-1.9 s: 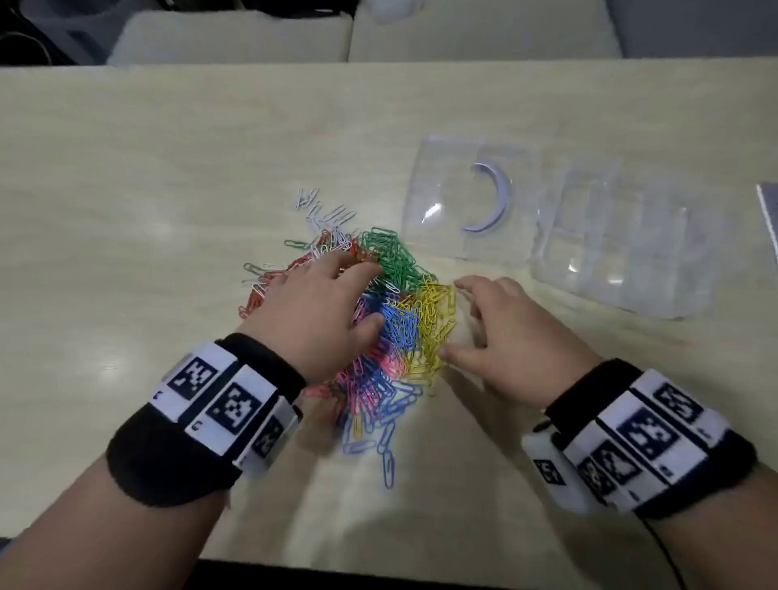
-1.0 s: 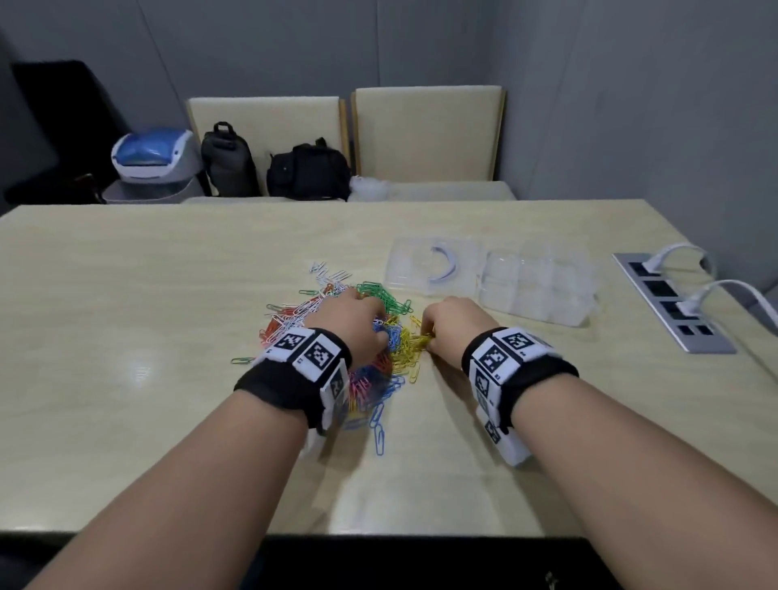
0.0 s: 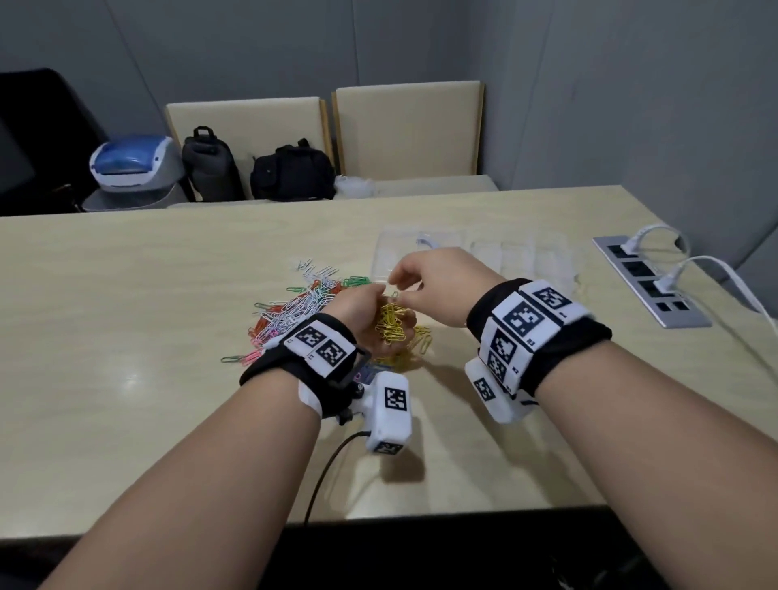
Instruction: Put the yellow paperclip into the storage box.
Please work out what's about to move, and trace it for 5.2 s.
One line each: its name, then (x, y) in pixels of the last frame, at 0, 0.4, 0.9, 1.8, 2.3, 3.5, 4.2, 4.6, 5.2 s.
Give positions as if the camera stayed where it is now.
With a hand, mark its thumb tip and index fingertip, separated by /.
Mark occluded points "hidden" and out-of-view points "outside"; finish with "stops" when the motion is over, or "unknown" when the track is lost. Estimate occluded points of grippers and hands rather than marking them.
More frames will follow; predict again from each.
bunch of yellow paperclips: (393, 324) (353, 336) (364, 339) (350, 345) (365, 342) (350, 347) (356, 338) (348, 336) (356, 343)
left hand: (387, 287)/(405, 301) (353, 300)/(369, 315) (360, 300)/(378, 322) (359, 320)/(369, 322) (360, 307)/(377, 325) (349, 310)/(362, 323) (354, 310)/(364, 317) (348, 308)/(358, 317) (350, 306)/(369, 323)
right hand: (399, 292)/(389, 279) (397, 360)/(417, 330) (406, 293)/(406, 303) (406, 324)/(408, 325) (387, 294)/(387, 304) (412, 329)/(428, 328) (412, 319)/(395, 318) (388, 330)/(397, 321) (396, 301)/(404, 299)

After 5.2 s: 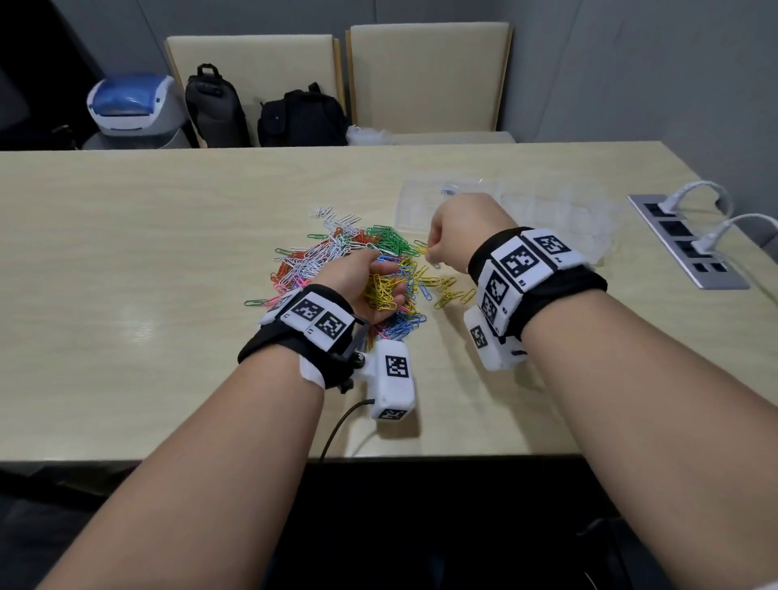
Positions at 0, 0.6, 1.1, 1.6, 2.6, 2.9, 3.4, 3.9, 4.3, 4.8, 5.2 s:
bunch of yellow paperclips: (383, 291) (386, 294) (386, 292) (379, 287) (386, 291) (396, 288) (374, 290) (380, 296) (370, 291) (370, 302) (392, 297)
left hand: (378, 252)/(399, 269) (388, 264)/(399, 269) (390, 264)/(404, 269) (378, 260)/(391, 262) (379, 258)/(401, 268) (389, 263)/(408, 269) (366, 260)/(386, 268) (369, 262)/(391, 273) (362, 269)/(381, 268) (363, 268)/(384, 276) (386, 268)/(407, 274)
right hand: (426, 249)/(434, 248) (448, 292)/(447, 280) (449, 276)/(458, 275) (431, 251)/(425, 255) (448, 259)/(450, 272) (407, 256)/(422, 266) (461, 283)/(468, 286) (415, 254)/(425, 258) (419, 294)/(441, 292) (436, 284)/(437, 283) (388, 268)/(399, 278)

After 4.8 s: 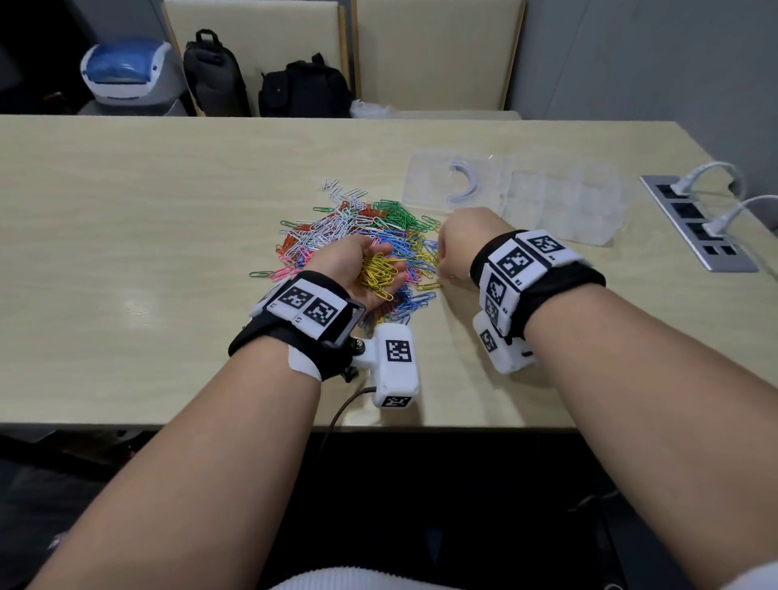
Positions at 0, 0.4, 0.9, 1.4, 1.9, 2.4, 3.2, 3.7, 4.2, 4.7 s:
bunch of yellow paperclips: (378, 275) (400, 270) (390, 275) (389, 274) (388, 275) (389, 276) (384, 270) (387, 273) (375, 266) (380, 266)
left hand: (371, 240)/(393, 249) (395, 241)/(416, 247) (382, 240)/(405, 251) (380, 246)/(402, 251) (379, 242)/(402, 251) (379, 241)/(404, 252) (374, 243)/(397, 248) (375, 240)/(399, 250) (366, 240)/(386, 242) (371, 236)/(394, 241)
right hand: (444, 259)/(445, 258) (397, 240)/(408, 250) (449, 277)/(473, 277) (423, 244)/(430, 250) (429, 269)/(450, 270) (433, 279)/(456, 274) (454, 251)/(451, 258) (429, 253)/(451, 255) (445, 256)/(435, 251) (448, 247)/(456, 254)

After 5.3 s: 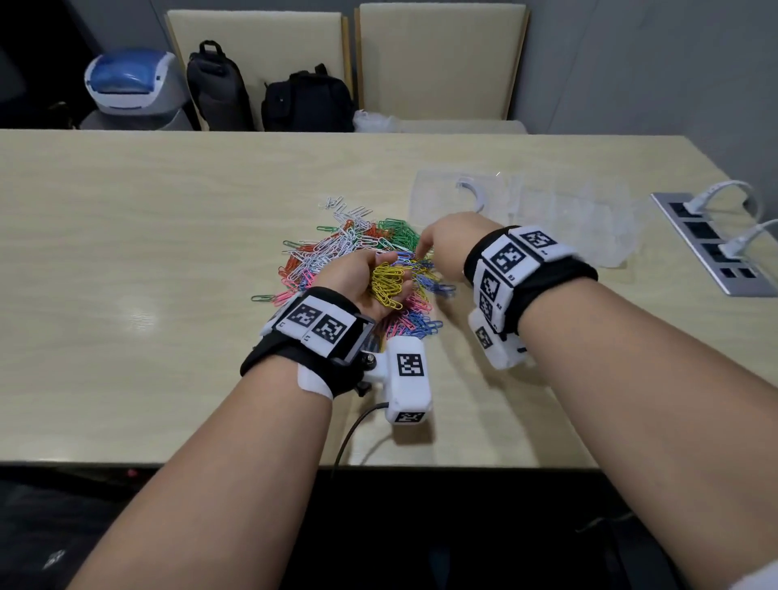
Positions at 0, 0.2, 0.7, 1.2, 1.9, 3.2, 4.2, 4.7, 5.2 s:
bunch of yellow paperclips: (388, 285) (385, 286) (389, 288) (396, 290) (396, 287) (398, 285) (389, 287) (400, 285) (404, 285)
left hand: (381, 259)/(399, 258) (379, 260)/(399, 260) (383, 261)/(403, 262) (388, 259)/(413, 264) (388, 253)/(415, 261) (383, 250)/(407, 261) (377, 251)/(406, 262) (383, 259)/(411, 261) (390, 254)/(418, 261)
right hand: (439, 250)/(425, 256) (463, 262)/(457, 267) (457, 264)/(457, 268) (446, 273)/(465, 273) (463, 248)/(470, 256) (407, 243)/(413, 247) (431, 280)/(453, 279) (419, 237)/(427, 249) (455, 267)/(471, 269)

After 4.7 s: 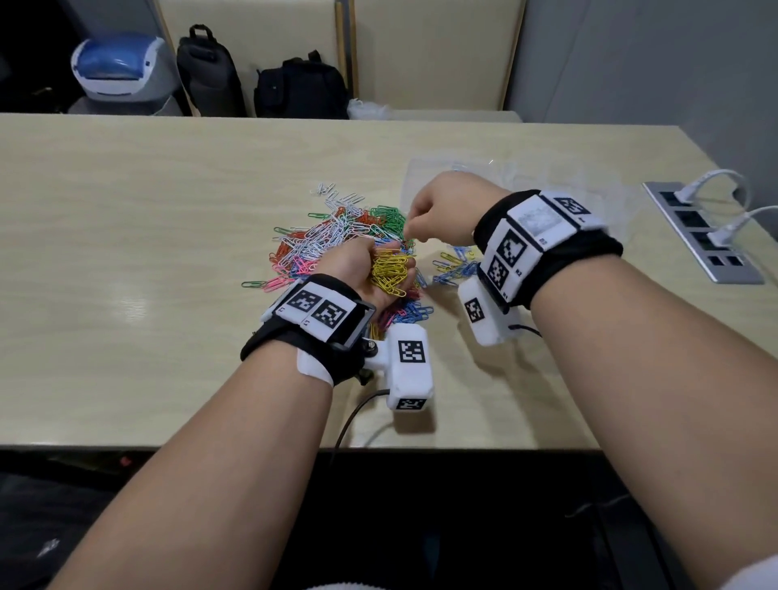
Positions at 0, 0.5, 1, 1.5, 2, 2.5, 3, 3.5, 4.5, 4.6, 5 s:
bunch of yellow paperclips: (390, 271) (395, 271) (396, 271) (401, 267) (397, 267) (407, 269) (401, 279) (420, 279) (395, 281) (396, 281) (366, 275)
left hand: (374, 245)/(402, 247) (380, 240)/(408, 246) (381, 239)/(413, 247) (386, 240)/(413, 244) (382, 236)/(411, 244) (390, 241)/(420, 245) (387, 246)/(416, 254) (400, 249)/(430, 258) (377, 251)/(406, 259) (379, 252)/(406, 258) (346, 249)/(376, 251)
right hand: (409, 222)/(418, 235) (446, 254)/(462, 256) (446, 255)/(466, 259) (453, 232)/(454, 226) (431, 230)/(451, 238) (467, 248)/(476, 237) (455, 263)/(470, 257) (449, 244)/(455, 248) (449, 232)/(454, 239) (407, 239)/(417, 246) (417, 269)/(411, 269)

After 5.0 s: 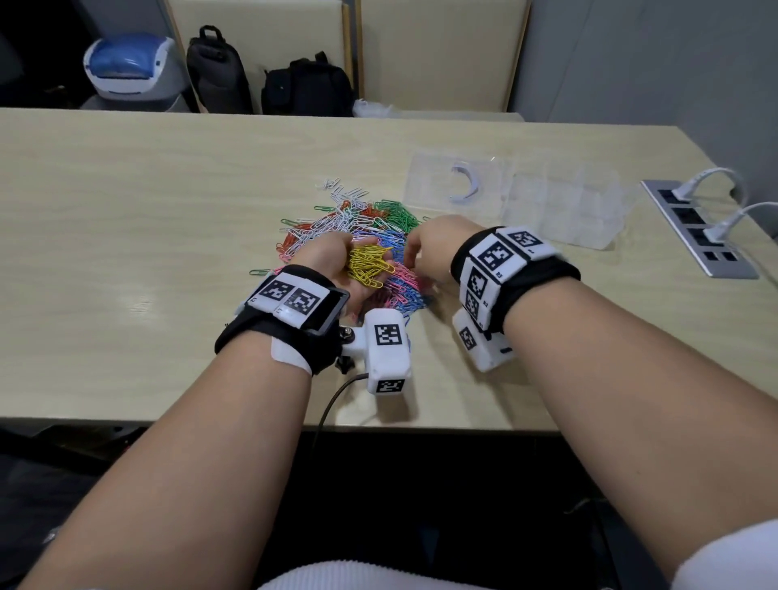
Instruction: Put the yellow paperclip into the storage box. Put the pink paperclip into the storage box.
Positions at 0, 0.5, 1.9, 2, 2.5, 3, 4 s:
bunch of yellow paperclips: (370, 264) (371, 263) (409, 265) (415, 263) (445, 256) (474, 253) (537, 268)
clear plastic storage box: (566, 203) (566, 203) (566, 203) (566, 203) (574, 201) (562, 225) (577, 258)
left hand: (351, 239)/(380, 241) (354, 236)/(382, 239) (393, 235)/(420, 245) (401, 234)/(425, 244) (430, 232)/(456, 234) (460, 225)/(490, 231) (540, 207)/(563, 232)
right hand: (419, 260)/(413, 260) (431, 265)/(437, 261) (423, 230)/(435, 233) (422, 233)/(432, 238) (576, 269)/(584, 269) (570, 238)/(566, 235) (578, 270)/(557, 288)

